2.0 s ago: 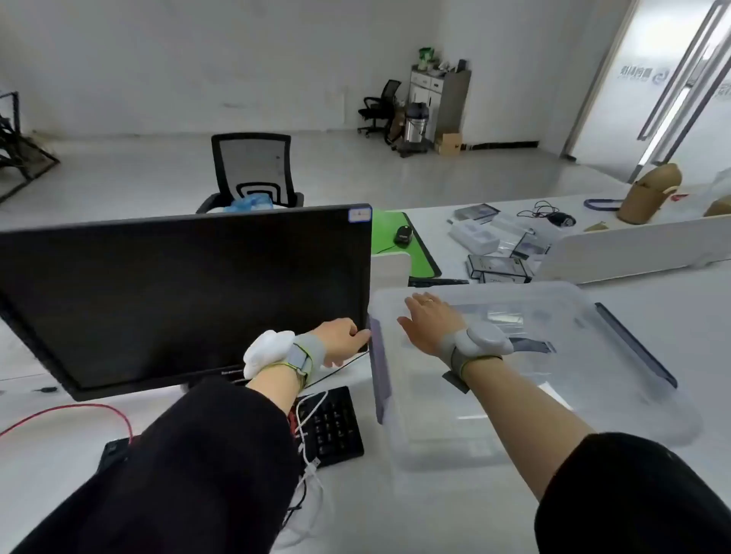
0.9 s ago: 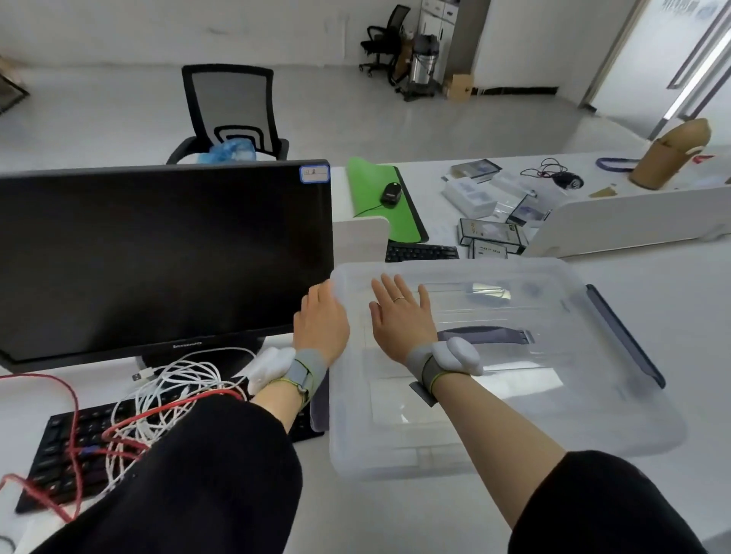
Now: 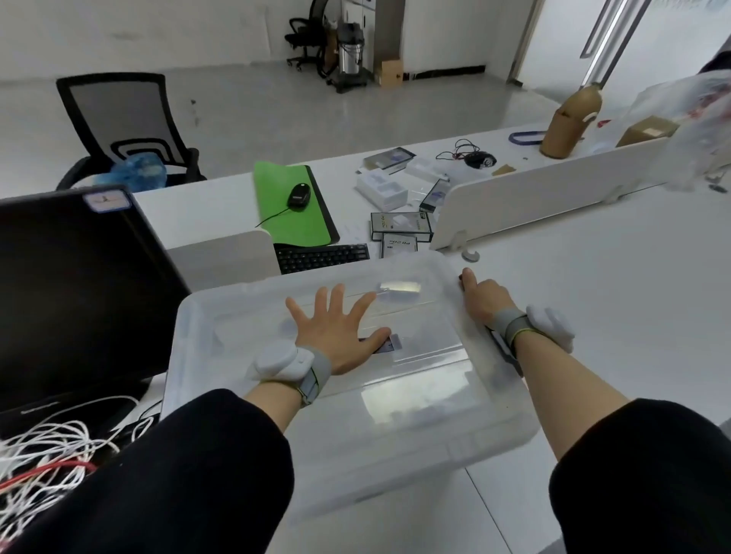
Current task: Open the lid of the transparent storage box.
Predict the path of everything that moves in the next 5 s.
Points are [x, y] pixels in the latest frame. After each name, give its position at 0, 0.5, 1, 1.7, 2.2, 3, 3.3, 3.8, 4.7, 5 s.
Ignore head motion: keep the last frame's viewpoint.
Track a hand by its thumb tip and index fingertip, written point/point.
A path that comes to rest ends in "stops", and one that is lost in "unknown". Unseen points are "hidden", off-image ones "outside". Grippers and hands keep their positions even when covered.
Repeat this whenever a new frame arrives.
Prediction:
transparent box lid with dark handle: [348, 371] [348, 371] [330, 375] [329, 326] [338, 291] [352, 251] [333, 225] [329, 201] [307, 252] [303, 247]
left hand: [386, 325]/[371, 289] [383, 325]/[372, 296] [255, 298]/[258, 275] [255, 228]/[262, 230] [279, 233]/[274, 200] [326, 229]/[327, 231] [319, 214]/[321, 220] [298, 199]/[299, 201] [268, 228]/[265, 213] [264, 222]/[262, 205]
right hand: [473, 274]/[479, 278] [474, 274]/[480, 285] [317, 280]/[326, 268] [321, 230]/[329, 223] [359, 203]/[371, 207] [343, 202]/[364, 218] [328, 220]/[348, 221] [354, 246]/[333, 215] [333, 216]/[312, 211] [330, 208]/[314, 205]

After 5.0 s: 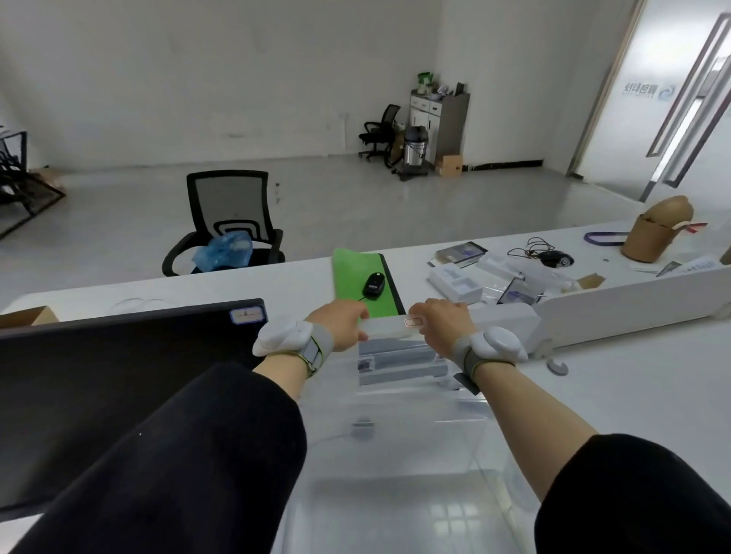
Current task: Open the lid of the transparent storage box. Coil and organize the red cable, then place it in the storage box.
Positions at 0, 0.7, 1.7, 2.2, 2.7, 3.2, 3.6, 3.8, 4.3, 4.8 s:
transparent box lid with dark handle: [400, 360] [376, 345] [366, 342] stops
red cable: hidden hidden hidden outside outside outside [81, 507] [84, 494] [91, 511] [40, 544]
left hand: [366, 333]/[363, 313] [314, 326]/[318, 309] [234, 436]/[241, 442] outside [77, 500]/[24, 552] [36, 449]/[50, 423] outside/[147, 515] [114, 536]/[143, 504] [49, 476]/[78, 461] [30, 458]/[34, 457]
right hand: [429, 322]/[411, 315] [392, 319]/[390, 299] [278, 414]/[290, 411] outside/[153, 547] [153, 496]/[145, 523] [174, 466]/[145, 478] [132, 447]/[105, 456] [116, 439]/[96, 442] [148, 433]/[137, 440] [53, 478]/[14, 507]

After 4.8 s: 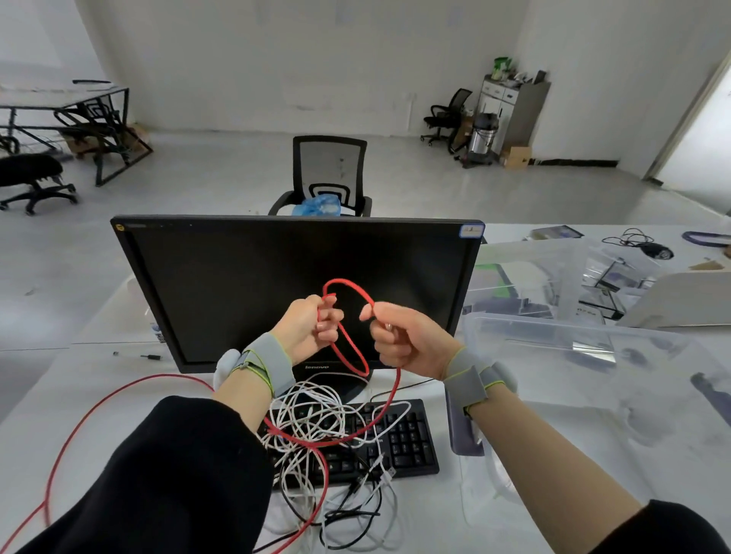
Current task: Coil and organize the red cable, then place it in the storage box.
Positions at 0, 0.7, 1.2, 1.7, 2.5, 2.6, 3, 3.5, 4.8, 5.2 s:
red cable: [354, 354] [340, 286] [365, 272] [398, 301] [348, 285] [347, 281] [370, 285] [344, 291] [347, 322] [340, 301]
left hand: [324, 306]/[335, 303] [308, 216]/[313, 222] [339, 180]/[339, 211] [381, 271]/[371, 297] [310, 222]/[313, 252] [315, 211]/[319, 243] [343, 228]/[335, 263] [335, 235]/[360, 261] [364, 259]/[342, 286] [349, 254]/[345, 280]
right hand: [373, 310]/[362, 319] [359, 333]/[390, 378] [409, 289]/[437, 310] [421, 263]/[410, 253] [411, 270]/[383, 272] [408, 287]/[375, 300] [404, 270]/[392, 257] [346, 276]/[342, 306] [365, 251]/[357, 268] [377, 253]/[371, 265]

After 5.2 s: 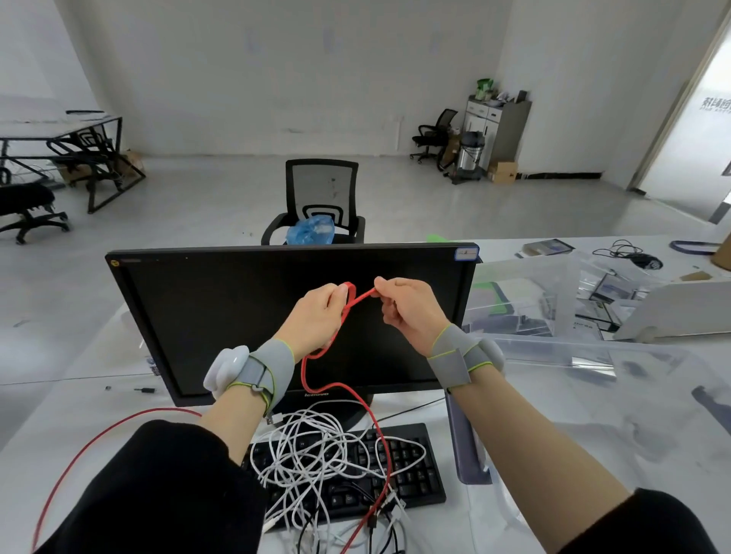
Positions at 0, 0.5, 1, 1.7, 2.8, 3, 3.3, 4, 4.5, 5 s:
red cable: [340, 331] [349, 331] [314, 287] [352, 336] [303, 315] [304, 315] [309, 324] [317, 314] [307, 314] [294, 318]
left hand: [348, 283]/[344, 310] [364, 281]/[353, 311] [289, 221]/[300, 251] [330, 284]/[332, 310] [269, 243]/[291, 260] [265, 249]/[293, 263] [277, 256]/[301, 278] [328, 252]/[318, 293] [320, 244]/[312, 283] [297, 248]/[291, 290]
right hand: [375, 280]/[370, 293] [385, 265]/[379, 282] [325, 358]/[329, 364] [386, 290]/[372, 293] [332, 385]/[353, 438] [339, 366]/[378, 395] [342, 348]/[385, 376] [369, 353]/[392, 393] [364, 362]/[413, 367] [380, 354]/[385, 369]

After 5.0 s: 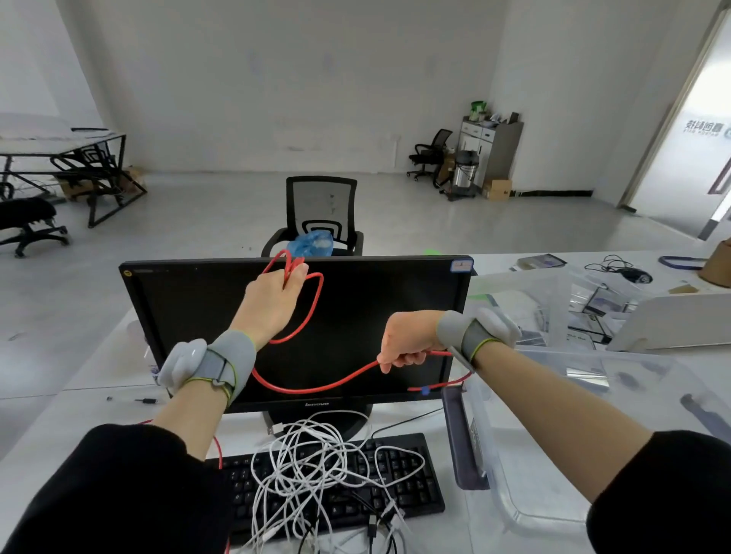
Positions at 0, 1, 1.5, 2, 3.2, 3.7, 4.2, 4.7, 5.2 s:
red cable: [299, 326] [364, 304] [330, 303] [303, 306] [305, 321] [313, 311] [316, 303] [318, 308] [323, 308]
left hand: [304, 259]/[297, 298] [373, 290]/[367, 319] [358, 292]/[374, 313] [332, 290]/[342, 304] [319, 282]/[329, 289] [333, 276]/[344, 298] [287, 257]/[300, 277] [306, 267]/[320, 284] [311, 268]/[326, 286]
right hand: [381, 360]/[385, 374] [423, 325]/[410, 323] [386, 308]/[384, 296] [337, 334]/[332, 315] [364, 324]/[346, 358] [350, 327]/[343, 351] [360, 363]/[377, 380] [400, 355]/[391, 325] [403, 329]/[400, 318]

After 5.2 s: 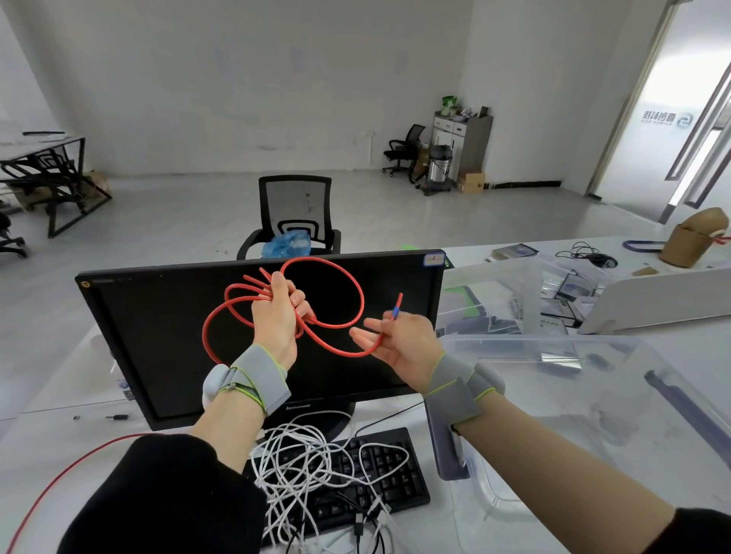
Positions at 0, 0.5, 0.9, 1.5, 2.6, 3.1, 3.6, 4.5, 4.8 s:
red cable: [295, 311] [315, 306] [310, 320] [309, 335] [319, 326] [325, 330] [322, 347] [335, 339] [329, 337]
left hand: [280, 270]/[297, 287] [340, 282]/[320, 297] [328, 294]/[332, 297] [326, 311]/[338, 314] [320, 294]/[323, 296] [323, 280]/[324, 284] [334, 306]/[329, 311] [329, 300]/[320, 314] [316, 309]/[301, 321]
right hand: [378, 327]/[374, 315] [365, 319]/[364, 335] [367, 340]/[346, 315] [351, 329]/[343, 326] [410, 287]/[340, 328] [343, 326]/[304, 353] [346, 319]/[347, 332] [354, 291]/[364, 317] [341, 285]/[359, 316]

